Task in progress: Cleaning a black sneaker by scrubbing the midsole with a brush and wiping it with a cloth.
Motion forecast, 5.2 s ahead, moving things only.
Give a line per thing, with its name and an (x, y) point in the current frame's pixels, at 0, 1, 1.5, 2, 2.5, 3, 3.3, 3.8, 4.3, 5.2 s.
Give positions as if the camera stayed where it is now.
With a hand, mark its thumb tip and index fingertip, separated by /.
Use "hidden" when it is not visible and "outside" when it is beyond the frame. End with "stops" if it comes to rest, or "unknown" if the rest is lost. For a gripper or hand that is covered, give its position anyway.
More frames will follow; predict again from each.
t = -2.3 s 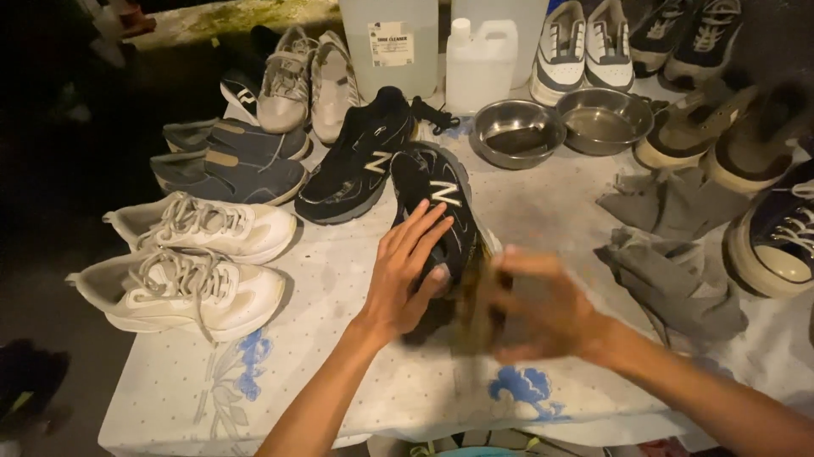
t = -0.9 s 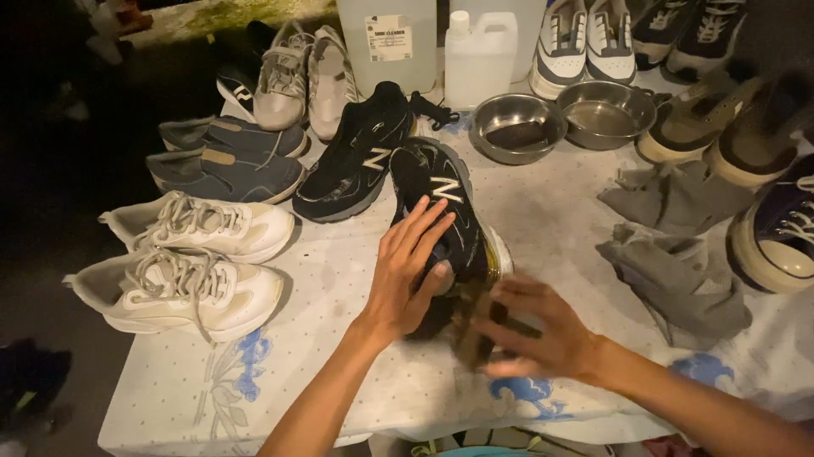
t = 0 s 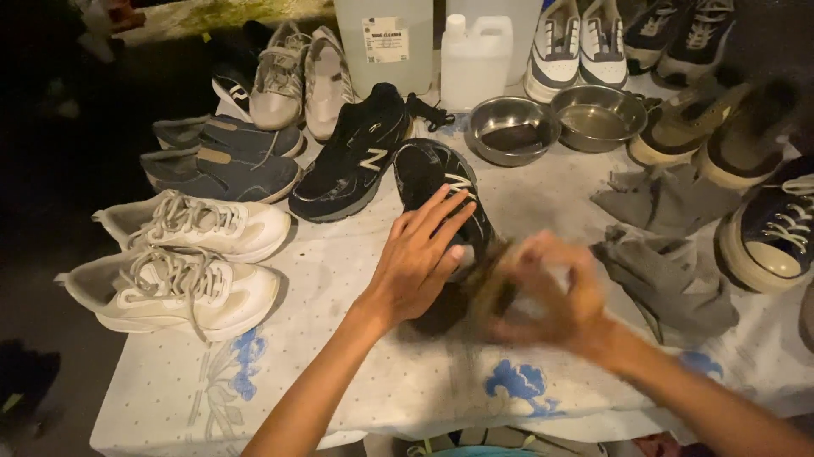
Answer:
black New Balance sneaker: (443, 206) (447, 201) (449, 203) (456, 219) (454, 217) (448, 221) (447, 221) (449, 222) (444, 221) (436, 221)
wooden scrub brush: (492, 292) (520, 268) (514, 272) (560, 213) (513, 199) (525, 215) stops
gray wiping cloth: (665, 284) (665, 284) (665, 284) (665, 284) (665, 284) (665, 284) (653, 270) (615, 269) (604, 272) (552, 263)
left hand: (462, 247)/(474, 206) (474, 237)/(495, 212) (470, 235)/(498, 217) (459, 238)/(489, 211) (474, 254)/(482, 205) (452, 269)/(447, 194) (438, 263)/(429, 196) (437, 268)/(449, 204) (436, 264)/(447, 204) (441, 258)/(447, 212)
right hand: (485, 313)/(507, 265) (504, 296)/(540, 250) (501, 283)/(532, 259) (553, 223)/(581, 185) (508, 218)/(538, 174) (534, 266)/(558, 200) (625, 292)/(649, 247) (669, 230)/(642, 211) (590, 285)/(579, 249) (476, 246)/(472, 217)

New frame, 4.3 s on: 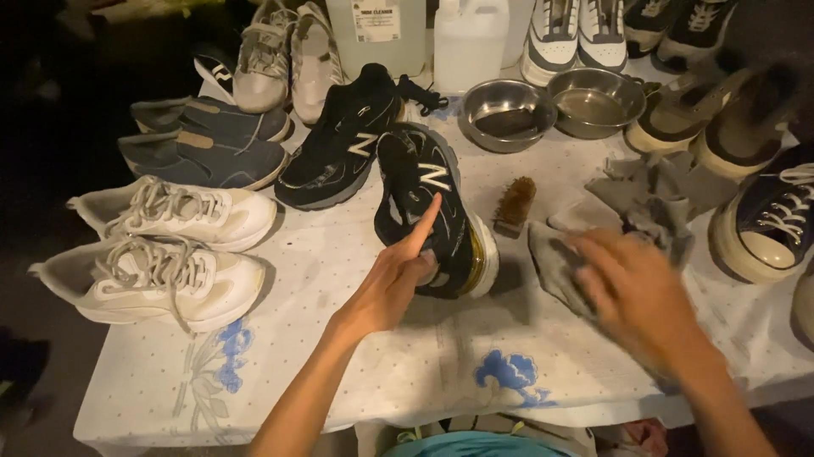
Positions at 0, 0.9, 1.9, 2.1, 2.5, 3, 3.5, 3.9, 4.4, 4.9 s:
black New Balance sneaker: (434, 211) (426, 210) (432, 203) (433, 202) (442, 201) (456, 201) (459, 201) (466, 209) stops
gray wiping cloth: (598, 264) (545, 257) (556, 276) (562, 274) (569, 279) (583, 293) (583, 295) (589, 281) (597, 292) (599, 286)
left hand: (425, 255)/(437, 193) (430, 249)/(437, 201) (460, 246)/(449, 188) (462, 244)/(459, 193) (466, 230)/(466, 190) (490, 217)/(493, 186) (507, 211)/(515, 181) (524, 207)/(528, 180) (531, 224)/(535, 178) (497, 228)/(527, 205)
right hand: (583, 276)/(572, 238) (467, 236)/(463, 206) (521, 261)/(500, 236) (488, 238)/(476, 220) (526, 271)/(517, 260) (483, 288)/(480, 273) (504, 282)/(500, 264) (549, 254)/(529, 264) (552, 283)/(535, 267) (522, 274)/(510, 254)

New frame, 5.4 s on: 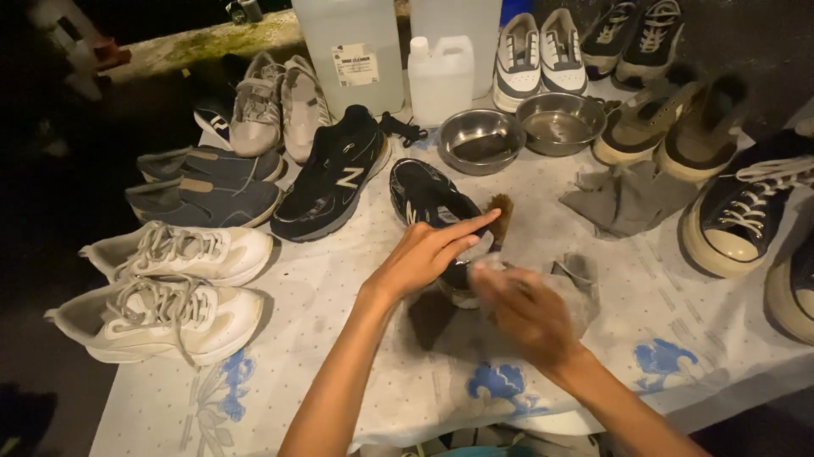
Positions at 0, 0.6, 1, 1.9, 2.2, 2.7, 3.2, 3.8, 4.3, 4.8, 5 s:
wooden scrub brush: (500, 220) (500, 220) (500, 220) (537, 199) (540, 204) (541, 166) (556, 114) (562, 99) (564, 85) (571, 88) (576, 79)
gray wiping cloth: (553, 289) (544, 283) (612, 282) (611, 267) stops
left hand: (469, 242)/(492, 218) (465, 249)/(481, 218) (456, 312)/(467, 220) (462, 278)/(427, 197) (467, 280)/(439, 208) (469, 277)/(448, 215) stops
right hand: (492, 293)/(476, 276) (532, 269)/(515, 258) (643, 253)/(631, 240) (530, 222)/(565, 148) (527, 235)/(565, 172) (526, 187)/(568, 142) (527, 111)/(577, 118) (538, 94)/(577, 99) (543, 88)/(557, 87) (554, 89)/(566, 85) (556, 79)/(565, 81)

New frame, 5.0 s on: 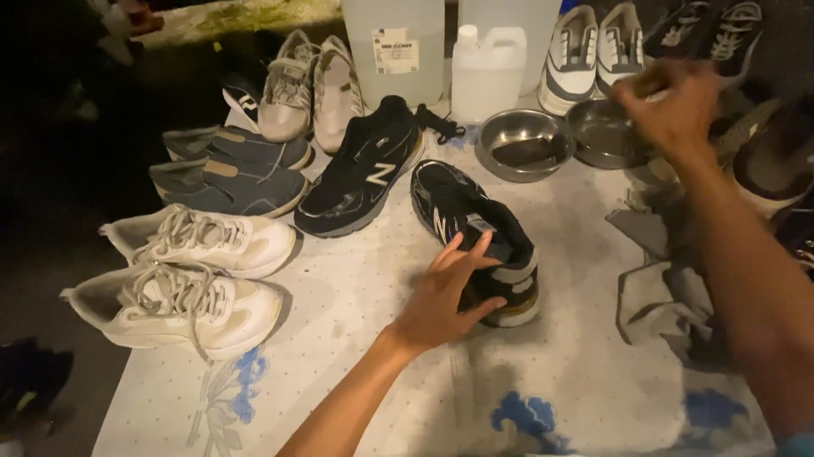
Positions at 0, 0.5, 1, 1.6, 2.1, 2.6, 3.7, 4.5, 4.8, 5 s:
black New Balance sneaker: (480, 240) (483, 241) (491, 239) (490, 235) (491, 237) (490, 232) (490, 230) (484, 232) (496, 225) (496, 225)
wooden scrub brush: (642, 86) (637, 109) (663, 83) (643, 98) (647, 88) (654, 73) (663, 78) (656, 84) (654, 94) (653, 94)
left hand: (504, 300)/(488, 235) (504, 300)/(486, 237) (504, 298)/(491, 233) (502, 297)/(492, 235) (504, 298)/(492, 236) (499, 299)/(487, 234) (506, 311)/(476, 233) (507, 304)/(482, 232) (504, 306)/(505, 333) (586, 418)/(587, 446)
right hand: (618, 85)/(629, 88) (609, 116)/(638, 100) (637, 79)/(656, 80) (608, 105)/(654, 120) (613, 89)/(634, 91) (623, 78)/(641, 72) (637, 87)/(653, 81) (647, 85)/(671, 65) (642, 95)/(668, 77) (646, 93)/(667, 75)

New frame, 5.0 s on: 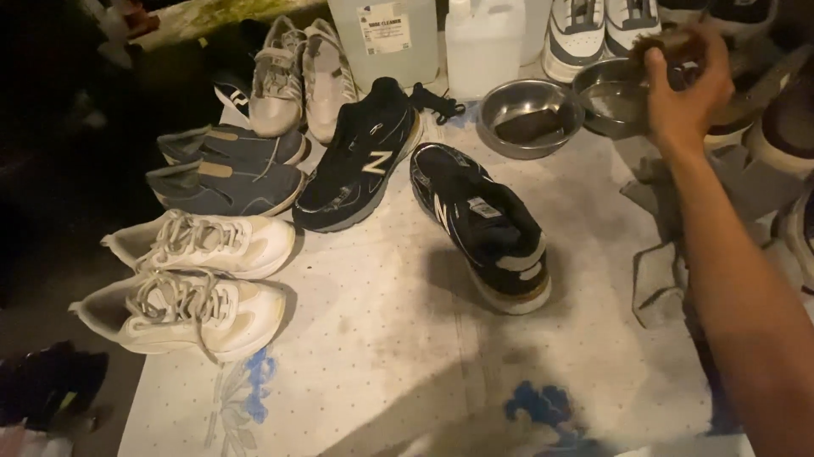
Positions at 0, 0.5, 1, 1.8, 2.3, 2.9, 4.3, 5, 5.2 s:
wooden scrub brush: (666, 51) (665, 55) (644, 69) (667, 47) (611, 206) (589, 249) (553, 268) (567, 269) (589, 257)
left hand: (593, 437)/outside outside (505, 290)/(506, 243) (502, 282)/(502, 260) (523, 275)/(524, 251) (521, 282)/(509, 231) (505, 266)/(483, 200) (501, 279)/(489, 207) (499, 266)/(481, 205)
right hand: (659, 50)/(683, 27) (652, 56)/(702, 35) (611, 65)/(629, 76) (639, 37)/(643, 43) (643, 213)/(638, 173) (563, 275)/(629, 229) (516, 282)/(588, 254) (522, 277)/(592, 254) (554, 266)/(637, 240)

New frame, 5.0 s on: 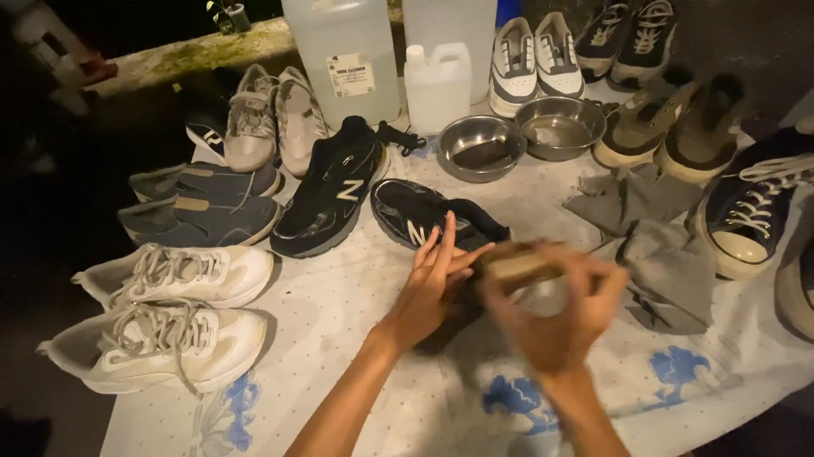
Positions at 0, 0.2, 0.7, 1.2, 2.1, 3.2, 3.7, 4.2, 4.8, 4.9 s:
wooden scrub brush: (520, 265) (538, 255) (485, 275) (541, 244) (521, 260) (531, 225) (503, 265) (536, 224) (535, 235) (536, 235)
left hand: (466, 281)/(451, 217) (464, 270)/(445, 217) (464, 279)/(444, 219) (466, 277)/(450, 215) (471, 271)/(440, 213) (482, 294)/(444, 209) (488, 307)/(447, 213) (494, 307)/(441, 210) (487, 307)/(440, 211) (487, 308)/(443, 212)
right hand: (484, 277)/(539, 250) (511, 266)/(574, 237) (468, 297)/(507, 254) (520, 253)/(572, 220) (514, 279)/(546, 233) (523, 244)/(553, 197) (491, 299)/(504, 233) (519, 237)/(542, 191) (517, 256)/(559, 217) (517, 263)/(559, 224)

